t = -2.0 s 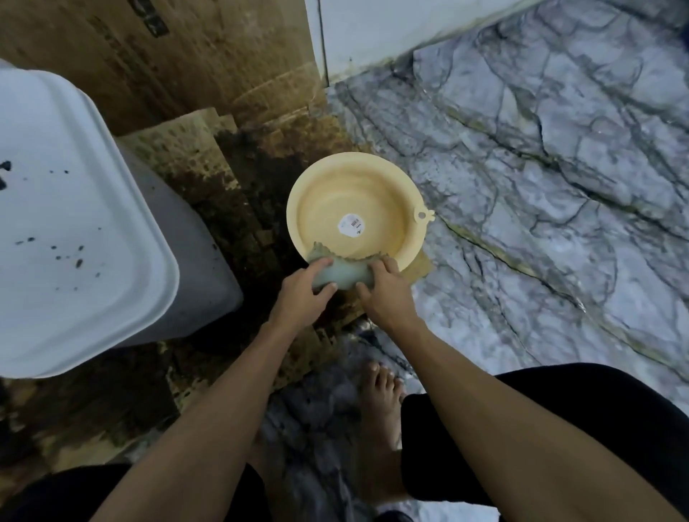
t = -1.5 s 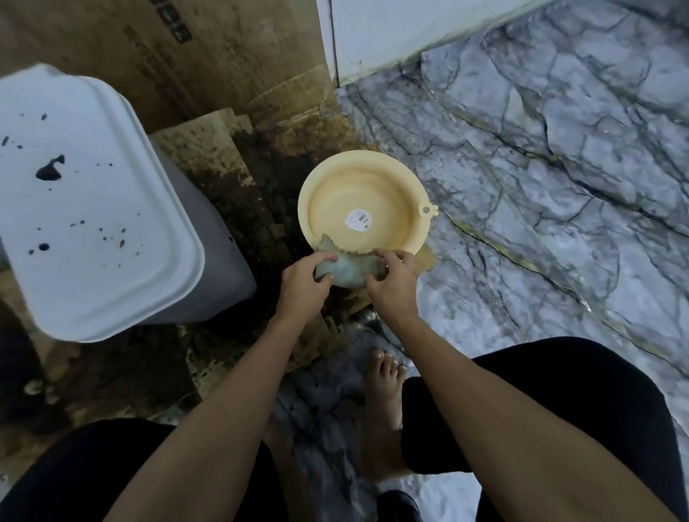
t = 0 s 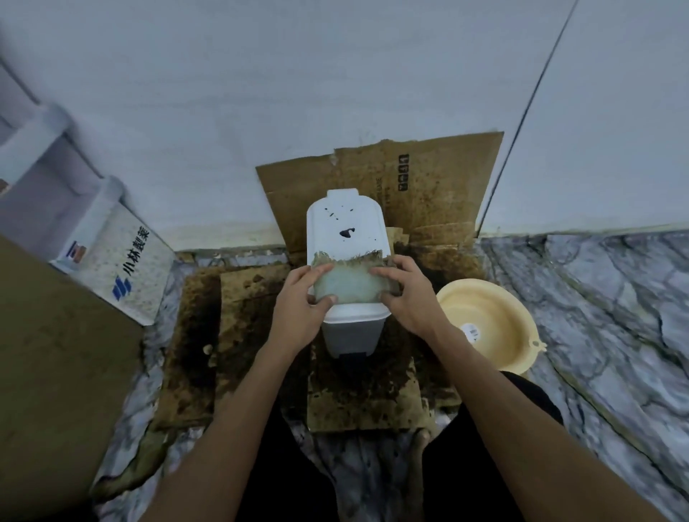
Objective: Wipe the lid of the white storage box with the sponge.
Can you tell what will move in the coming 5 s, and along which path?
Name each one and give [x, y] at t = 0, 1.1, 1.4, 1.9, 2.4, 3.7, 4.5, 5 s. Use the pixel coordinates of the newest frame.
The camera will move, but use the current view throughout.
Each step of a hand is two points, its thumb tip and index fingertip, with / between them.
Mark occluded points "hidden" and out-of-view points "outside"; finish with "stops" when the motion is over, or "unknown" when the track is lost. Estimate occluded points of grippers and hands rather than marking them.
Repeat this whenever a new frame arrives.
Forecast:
green sponge cloth: [351, 280] [324, 256] [344, 241] [335, 210] [332, 228] [349, 240] [340, 261] [379, 248]
left hand: [334, 295]/[330, 263] [362, 309]/[312, 257] [362, 308]/[318, 252] [359, 304]/[314, 246] [357, 307]/[314, 248] [355, 309]/[315, 252] [353, 304]/[317, 253] [355, 285]/[317, 251]
right hand: [384, 297]/[374, 272] [329, 277]/[325, 257] [346, 253]/[351, 230] [336, 220]/[342, 201] [340, 241]/[332, 223] [351, 257]/[350, 234] [347, 279]/[339, 257] [380, 253]/[385, 236]

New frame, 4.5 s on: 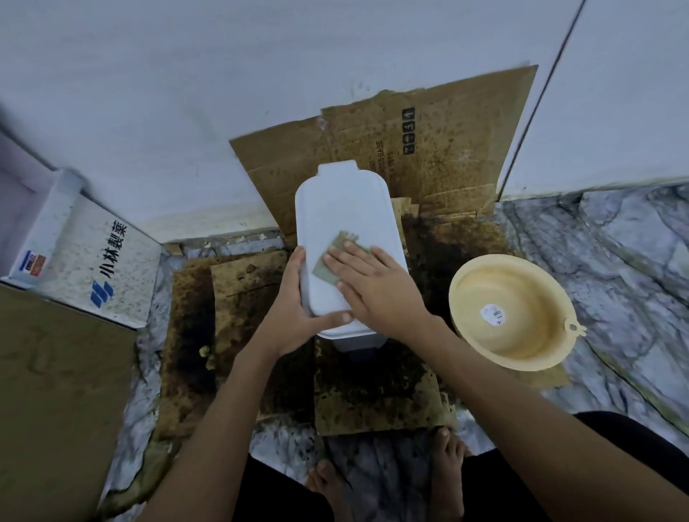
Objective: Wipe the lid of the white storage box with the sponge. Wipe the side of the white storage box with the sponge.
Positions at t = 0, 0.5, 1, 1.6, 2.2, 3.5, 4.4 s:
green sponge cloth: [333, 259] [381, 238] [386, 331] [330, 320] [301, 245] [295, 247] [346, 253]
white lidded storage box: [350, 254] [348, 257] [338, 255] [295, 270] [291, 272] [303, 290] [303, 280]
left hand: [352, 315]/[304, 249] [352, 290]/[304, 247] [370, 268]/[352, 237] [277, 228]/[259, 199] [277, 214]/[262, 182] [282, 242]/[269, 204] [281, 231]/[278, 192]
right hand: [342, 282]/[330, 254] [383, 245]/[388, 221] [399, 304]/[398, 288] [334, 300]/[327, 288] [298, 244]/[302, 227] [294, 262]/[301, 236] [344, 260]/[351, 245]

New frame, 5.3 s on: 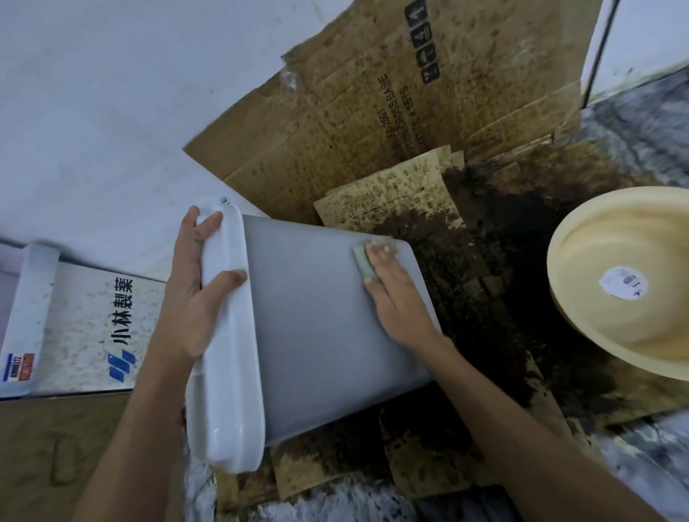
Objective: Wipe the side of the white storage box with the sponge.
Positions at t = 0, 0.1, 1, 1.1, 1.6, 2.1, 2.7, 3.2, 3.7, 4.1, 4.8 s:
green sponge cloth: [366, 258] [383, 280] [327, 333] [299, 321] [327, 331] [304, 369] [368, 348] [375, 329] [378, 267] [371, 322] [351, 261]
white lidded storage box: [307, 325] [307, 325] [293, 344] [295, 345] [294, 344] [300, 338] [304, 339] [304, 337] [301, 337] [300, 343] [306, 394]
left hand: [238, 271]/[222, 216] [239, 271]/[222, 215] [216, 371]/[190, 317] [209, 371]/[191, 315] [227, 365]/[198, 299] [229, 358]/[200, 298] [230, 357]/[202, 298] [235, 359]/[207, 295] [243, 358]/[211, 293] [251, 355]/[173, 303] [257, 466]/[192, 394]
right hand: [367, 275]/[368, 246] [386, 299]/[385, 268] [332, 355]/[329, 325] [304, 340]/[303, 309] [330, 355]/[329, 315] [315, 396]/[306, 357] [368, 368]/[371, 328] [376, 349]/[381, 312] [380, 273]/[380, 252] [374, 336]/[368, 306] [322, 273]/[329, 244]

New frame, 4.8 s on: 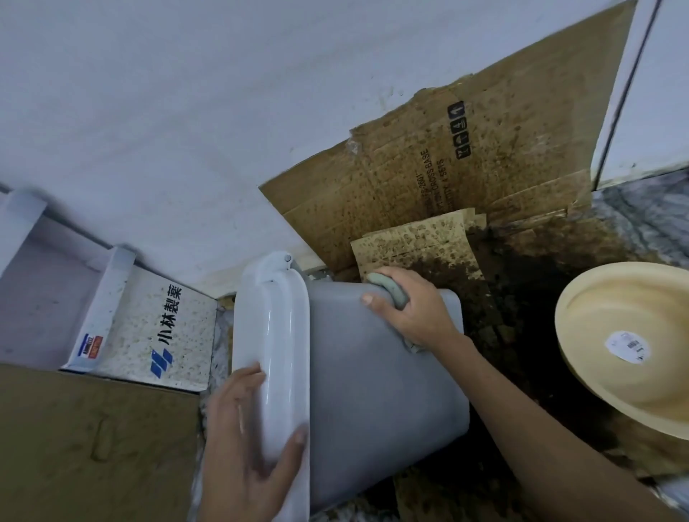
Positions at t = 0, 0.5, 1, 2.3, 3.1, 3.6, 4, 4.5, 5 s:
green sponge cloth: [390, 290] [413, 317] [432, 325] [364, 297] [385, 271] [420, 295] [391, 263] [462, 260] [476, 288]
white lidded storage box: [347, 387] [350, 405] [359, 406] [372, 348] [367, 351] [371, 342] [385, 336] [391, 336] [387, 340]
left hand: [308, 433]/[266, 369] [309, 282]/[286, 251] [317, 305]/[285, 245] [336, 314]/[312, 273] [299, 315]/[288, 280] [297, 310]/[290, 271] [311, 304]/[304, 264] [329, 303]/[321, 260] [316, 316]/[311, 272]
right hand: [367, 295]/[371, 274] [396, 317]/[400, 296] [428, 316]/[419, 300] [377, 322]/[367, 282] [390, 281]/[388, 255] [427, 312]/[418, 283] [395, 279]/[392, 252] [461, 255]/[462, 243] [478, 294]/[477, 269]

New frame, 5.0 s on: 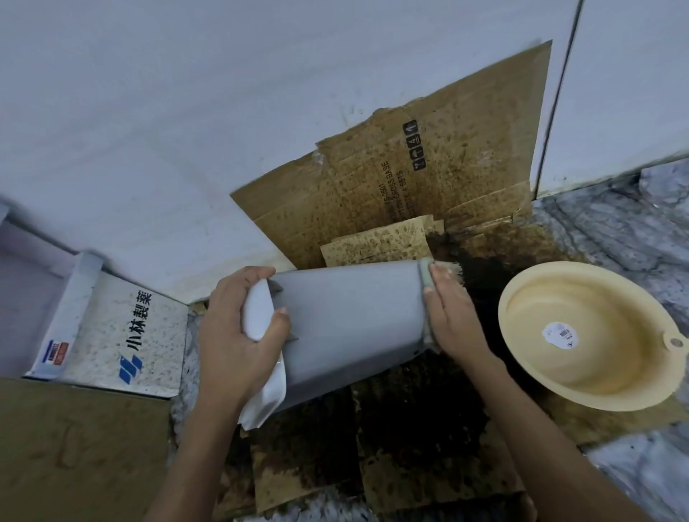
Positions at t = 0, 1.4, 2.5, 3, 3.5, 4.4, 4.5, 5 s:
green sponge cloth: [427, 285] [416, 275] [452, 328] [473, 371] [368, 327] [312, 301] [334, 312] [311, 298]
white lidded storage box: [342, 328] [331, 329] [349, 337] [361, 343] [348, 351] [355, 356] stops
left hand: [280, 310]/[275, 271] [273, 315]/[266, 275] [271, 314]/[229, 289] [309, 319]/[283, 285] [310, 337]/[290, 297] [302, 348]/[283, 296] [296, 355]/[279, 302] [302, 357]/[285, 303]
right hand: [428, 290]/[429, 269] [415, 275]/[416, 253] [463, 298]/[466, 287] [488, 343]/[489, 331] [371, 299]/[361, 287] [317, 318]/[313, 290] [340, 328]/[338, 299] [320, 315]/[316, 287]

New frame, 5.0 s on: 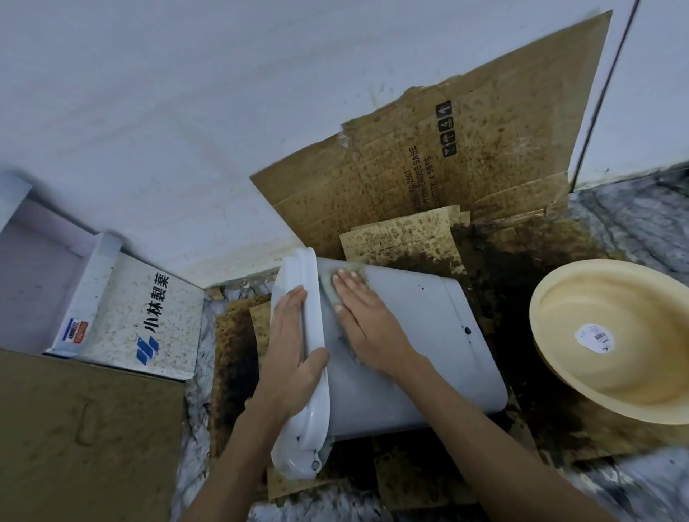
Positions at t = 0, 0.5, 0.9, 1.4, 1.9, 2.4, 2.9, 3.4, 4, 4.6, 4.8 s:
green sponge cloth: [333, 287] [336, 278] [428, 285] [452, 294] [447, 315] [382, 297] [399, 330] [372, 375] [460, 333] [393, 306] [370, 277]
white lidded storage box: [379, 351] [381, 353] [378, 355] [386, 350] [382, 348] [388, 353] [384, 358] [384, 360] [384, 358] [389, 358] [390, 360]
left hand: [324, 349]/[306, 291] [329, 349]/[307, 292] [328, 353]/[309, 295] [337, 351]/[316, 291] [341, 347]/[320, 288] [350, 347]/[323, 289] [334, 354]/[316, 298] [331, 356]/[315, 298] [334, 356]/[319, 298] [342, 353]/[323, 293] [343, 352]/[326, 292]
right hand: [342, 305]/[338, 276] [345, 294]/[338, 267] [434, 291]/[434, 272] [454, 301]/[454, 281] [449, 330]/[448, 302] [386, 305]/[381, 280] [400, 342]/[404, 313] [385, 408]/[374, 369] [453, 342]/[465, 320] [395, 319]/[399, 291] [380, 288]/[376, 261]

